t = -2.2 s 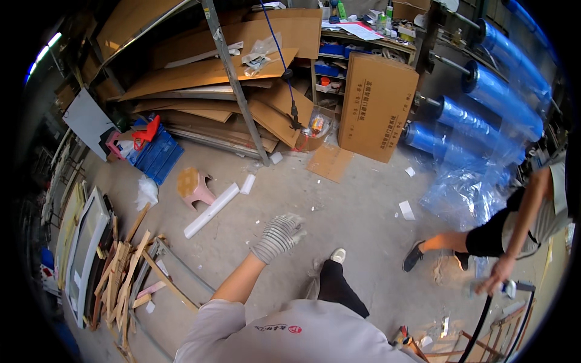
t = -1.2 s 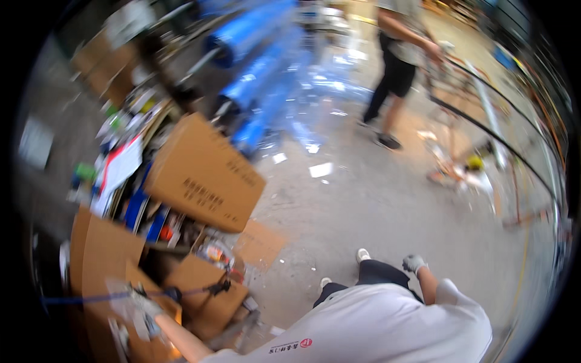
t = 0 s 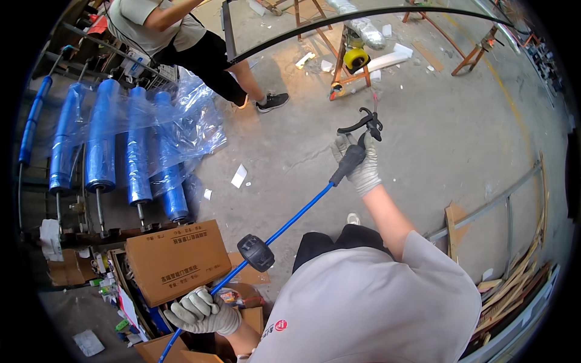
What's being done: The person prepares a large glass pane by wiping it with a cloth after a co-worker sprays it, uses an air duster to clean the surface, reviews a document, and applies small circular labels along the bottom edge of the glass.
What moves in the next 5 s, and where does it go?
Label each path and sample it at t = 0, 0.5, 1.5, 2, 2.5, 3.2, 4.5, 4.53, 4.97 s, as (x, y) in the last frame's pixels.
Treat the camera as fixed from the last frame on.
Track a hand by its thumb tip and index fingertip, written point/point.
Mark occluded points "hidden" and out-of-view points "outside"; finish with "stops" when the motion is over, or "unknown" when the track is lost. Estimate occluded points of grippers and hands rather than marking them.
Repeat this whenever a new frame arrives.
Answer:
black air duster gun with blue hose: (354, 152) (332, 102) (329, 38) (297, 33) (360, 43) (437, 70) (451, 46) (449, 46) (466, 50)
left hand: (166, 311)/(194, 320) (146, 217)/(171, 226) (214, 39)/(235, 46) (238, 21)/(259, 24) (302, 56)/(321, 68) (324, 22)/(344, 30) outside outside/(444, 0) (442, 18)/(455, 27)
right hand: (373, 134)/(349, 130) (310, 80)/(304, 86) (309, 4)/(307, 14) outside/(285, 6) (334, 8)/(338, 16) (455, 25)/(445, 27) outside outside (462, 10)/(453, 11)

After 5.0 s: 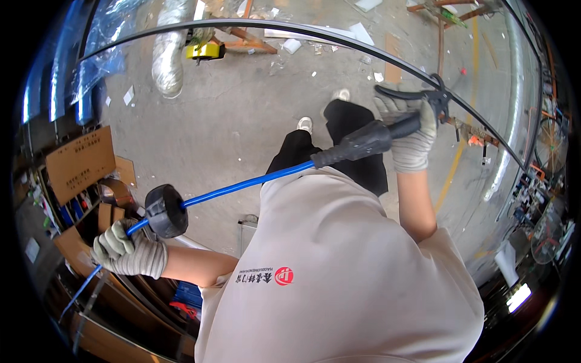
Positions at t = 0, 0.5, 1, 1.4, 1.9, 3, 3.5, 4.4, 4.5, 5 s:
black air duster gun with blue hose: (399, 127) (416, 141) (435, 156) (516, 174) (510, 114) (536, 140) (521, 103) (529, 170) (530, 167) (474, 93)
left hand: (94, 243)/(108, 256) (105, 276)/(126, 289) (207, 359)/(229, 359) (388, 266)/(402, 260) (405, 192)/(418, 200) (526, 111)/(512, 126) (535, 123)/(526, 138) (535, 110)/(525, 125) (530, 112)/(520, 126) (325, 230)/(356, 221)
right hand: (432, 106)/(404, 86) (455, 111)/(429, 83) (428, 128)/(421, 142) (505, 147)/(499, 149) (490, 75)/(484, 86) (527, 126)/(521, 125) (499, 70)/(498, 81) (521, 163)/(512, 153) (521, 151)/(514, 148) (442, 51)/(440, 66)

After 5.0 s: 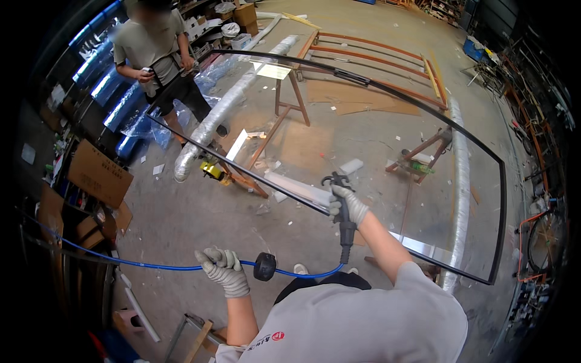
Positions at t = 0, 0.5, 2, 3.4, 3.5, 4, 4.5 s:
black air duster gun with blue hose: (343, 207) (356, 184) (240, 111) (447, 240) (455, 263) (486, 234) (384, 193)
left hand: (196, 251)/(218, 262) (189, 222)/(208, 235) (129, 166)/(139, 173) (278, 220)/(291, 244) (315, 218)/(324, 242) (399, 255)/(395, 275) (296, 275)/(314, 289)
right hand: (335, 185)/(336, 198) (392, 164)/(382, 168) (265, 102)/(262, 110) (457, 229)/(447, 232) (463, 260)/(453, 260) (486, 219)/(479, 222) (367, 163)/(368, 172)

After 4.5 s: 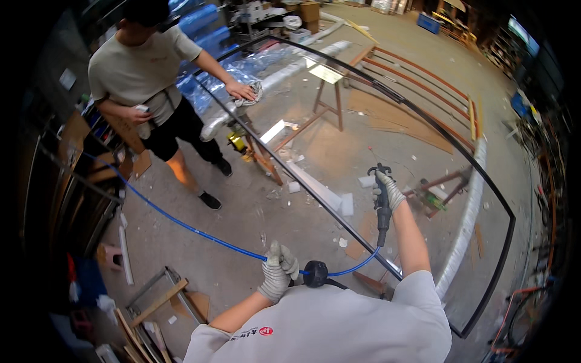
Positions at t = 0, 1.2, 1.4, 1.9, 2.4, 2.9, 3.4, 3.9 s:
black air duster gun with blue hose: (382, 200) (176, 227) (166, 237) (152, 186) (162, 156) (122, 143) (70, 151) (41, 146)
left hand: (272, 243)/(283, 265) (137, 255)/(145, 251) (110, 264)/(115, 258) (158, 286)/(163, 287) (134, 239)/(138, 242) (122, 153)/(123, 156) (72, 148)/(72, 151) (38, 141)/(39, 141)
right hand: (377, 172)/(377, 181) (171, 233)/(176, 232) (164, 235)/(166, 233) (155, 194)/(158, 193) (161, 164)/(164, 163) (120, 147)/(123, 146) (98, 135)/(99, 134) (112, 139)/(113, 140)

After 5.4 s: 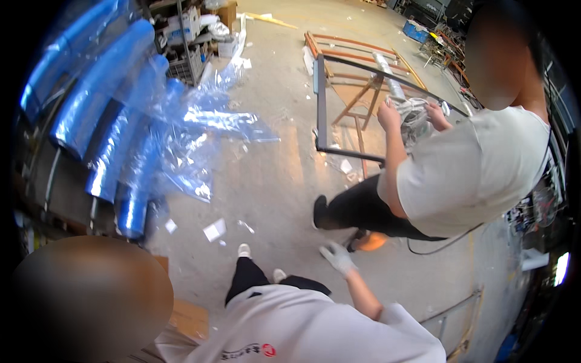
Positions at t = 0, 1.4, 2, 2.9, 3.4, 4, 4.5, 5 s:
left hand: (55, 236)/(30, 202) (228, 101)/(228, 95) (210, 188)/(204, 191) (142, 302)/(148, 309) (91, 303)/(96, 307) (63, 313)/(65, 312) unknown
right hand: (321, 249)/(325, 245) (324, 115)/(326, 107) (249, 120)/(249, 110) (71, 264)/(64, 257) unknown

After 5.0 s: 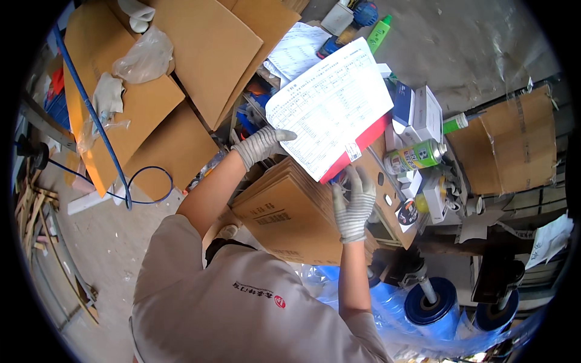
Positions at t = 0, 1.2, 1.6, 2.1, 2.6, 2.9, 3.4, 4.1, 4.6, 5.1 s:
white printed document with red backing sheet: (329, 109) (327, 112) (323, 106) (356, 89) (344, 125) (344, 125) hidden hidden hidden hidden
left hand: (296, 135)/(301, 122) (273, 107)/(285, 114) (303, 147)/(305, 143) (339, 119)/(332, 122) (315, 172)/(319, 172) (300, 161)/(303, 162) outside outside unknown
right hand: (337, 187)/(352, 169) (319, 152)/(346, 125) (317, 153)/(346, 128) (310, 257)/(321, 245) (273, 308)/(277, 304) (266, 335)/(272, 331) outside outside outside outside

